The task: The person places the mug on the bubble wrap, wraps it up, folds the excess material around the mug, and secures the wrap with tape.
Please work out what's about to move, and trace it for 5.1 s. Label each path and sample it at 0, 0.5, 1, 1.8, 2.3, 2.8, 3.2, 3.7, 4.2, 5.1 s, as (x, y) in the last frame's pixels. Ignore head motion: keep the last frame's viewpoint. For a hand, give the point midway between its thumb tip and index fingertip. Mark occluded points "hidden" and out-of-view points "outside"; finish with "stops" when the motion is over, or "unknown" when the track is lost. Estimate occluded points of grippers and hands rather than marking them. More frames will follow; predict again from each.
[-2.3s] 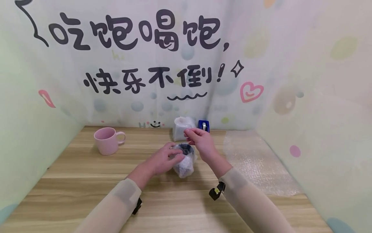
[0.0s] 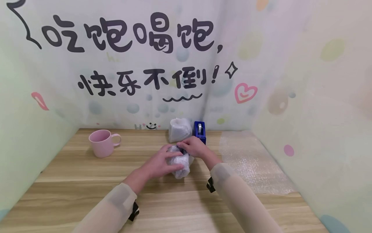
dark mug wrapped in bubble wrap: (180, 162) (180, 161) (179, 160) (180, 162) (170, 156) (157, 138) (156, 129) stops
left hand: (182, 161) (178, 148) (174, 143) (169, 159) (159, 153) (147, 140) (146, 133) (148, 132) (154, 139) (159, 163)
right hand: (178, 147) (186, 142) (184, 172) (195, 163) (183, 155) (167, 139) (163, 135) (164, 135) (172, 141) (243, 168)

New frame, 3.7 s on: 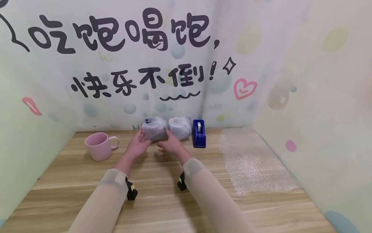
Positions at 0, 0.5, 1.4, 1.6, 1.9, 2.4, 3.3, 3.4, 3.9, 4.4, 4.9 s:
clear bubble wrap sheet: (256, 161) (256, 161) (254, 161) (253, 160) (249, 160) (239, 140) (173, 188) (174, 187) (177, 186) stops
left hand: (146, 133) (151, 141) (158, 165) (156, 166) (154, 166) (151, 163) (135, 141) (140, 146) (161, 179) (160, 181) (117, 134)
right hand: (162, 135) (171, 141) (244, 166) (245, 167) (245, 162) (247, 136) (202, 182) (200, 184) (197, 179) stops

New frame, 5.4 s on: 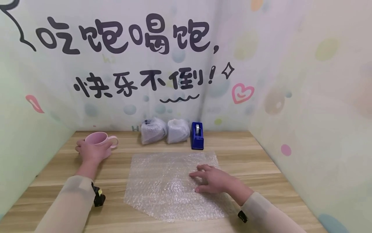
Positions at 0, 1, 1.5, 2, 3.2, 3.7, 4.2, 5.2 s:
pink mug: (99, 144) (176, 160) (181, 161) stops
clear bubble wrap sheet: (176, 184) (176, 184) (176, 184) (176, 184) (178, 185) (177, 185) (178, 184) (184, 186)
left hand: (97, 141) (176, 156) (182, 158) (182, 159) (179, 159) (131, 154) (161, 146) (176, 162)
right hand: (192, 182) (192, 182) (193, 182) (212, 154) (186, 159) (186, 159) (187, 160) (180, 159)

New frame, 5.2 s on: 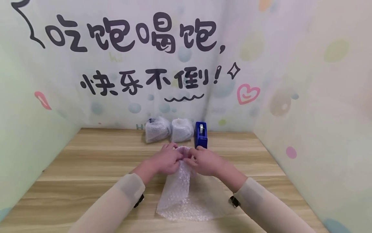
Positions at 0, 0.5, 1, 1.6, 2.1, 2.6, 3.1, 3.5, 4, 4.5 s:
clear bubble wrap sheet: (187, 185) (189, 182) (193, 181) (194, 182) (193, 179) (193, 167) (189, 166) stops
left hand: (180, 161) (177, 164) (180, 160) (178, 162) (179, 161) (178, 161) (177, 160) (175, 153) (176, 154) (178, 163)
right hand: (184, 159) (186, 161) (186, 160) (188, 161) (184, 200) (179, 164) (178, 149) (177, 151) (178, 163) (178, 163)

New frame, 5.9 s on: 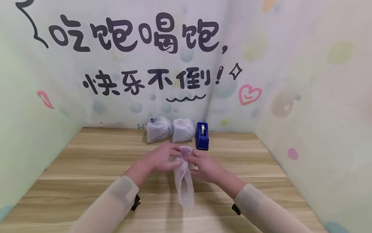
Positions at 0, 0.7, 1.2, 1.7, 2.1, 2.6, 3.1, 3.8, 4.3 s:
clear bubble wrap sheet: (184, 175) (184, 165) stops
right hand: (185, 165) (187, 172) (187, 159) (187, 157) (182, 159) (183, 164) (183, 163) (183, 162) (206, 136)

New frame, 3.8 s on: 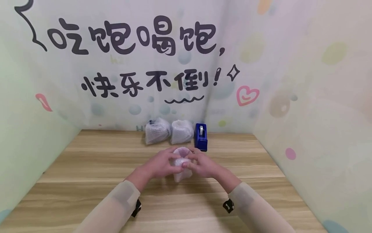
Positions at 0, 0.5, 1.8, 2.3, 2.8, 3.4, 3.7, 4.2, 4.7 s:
strip of clear tape: hidden hidden hidden hidden (200, 140) (201, 149) (201, 153) (200, 158) (199, 158)
right hand: (182, 164) (204, 136) (200, 139) (202, 143) (204, 145) (200, 158) (199, 168) (201, 171) (203, 164)

